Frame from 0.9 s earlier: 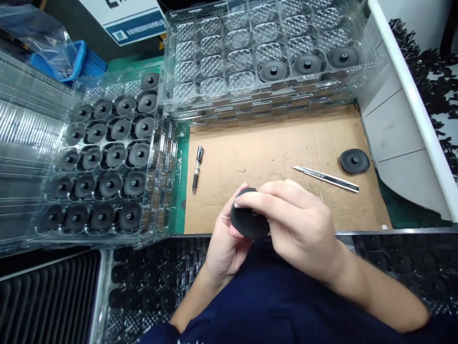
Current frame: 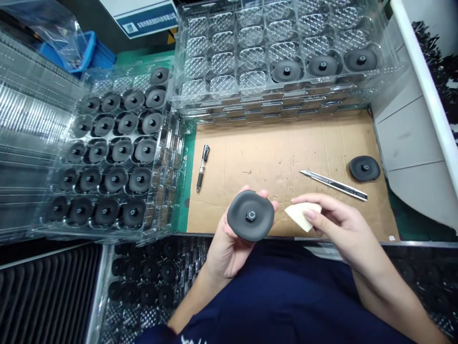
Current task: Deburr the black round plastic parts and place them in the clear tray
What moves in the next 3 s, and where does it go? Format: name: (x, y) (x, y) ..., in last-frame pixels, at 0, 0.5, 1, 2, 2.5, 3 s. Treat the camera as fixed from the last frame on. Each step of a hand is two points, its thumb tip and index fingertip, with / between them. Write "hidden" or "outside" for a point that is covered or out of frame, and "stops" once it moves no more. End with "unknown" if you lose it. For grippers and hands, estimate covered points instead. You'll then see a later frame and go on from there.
black round plastic part: (250, 215) (240, 214) (246, 214) (247, 210) (256, 217) (258, 228)
cream-colored sanding sponge: (303, 214) (304, 294) (261, 220) (270, 215) (275, 213) hidden
left hand: (235, 226)/(248, 192) (226, 222)/(236, 192) (242, 221)/(241, 194) (245, 217)/(241, 190) (258, 224)/(247, 191) (252, 221)/(261, 206)
right hand: (309, 213)/(297, 205) (285, 266)/(271, 268) (278, 227)/(261, 218) (251, 244)/(231, 225) (280, 221)/(263, 210) (261, 212)/(242, 207)

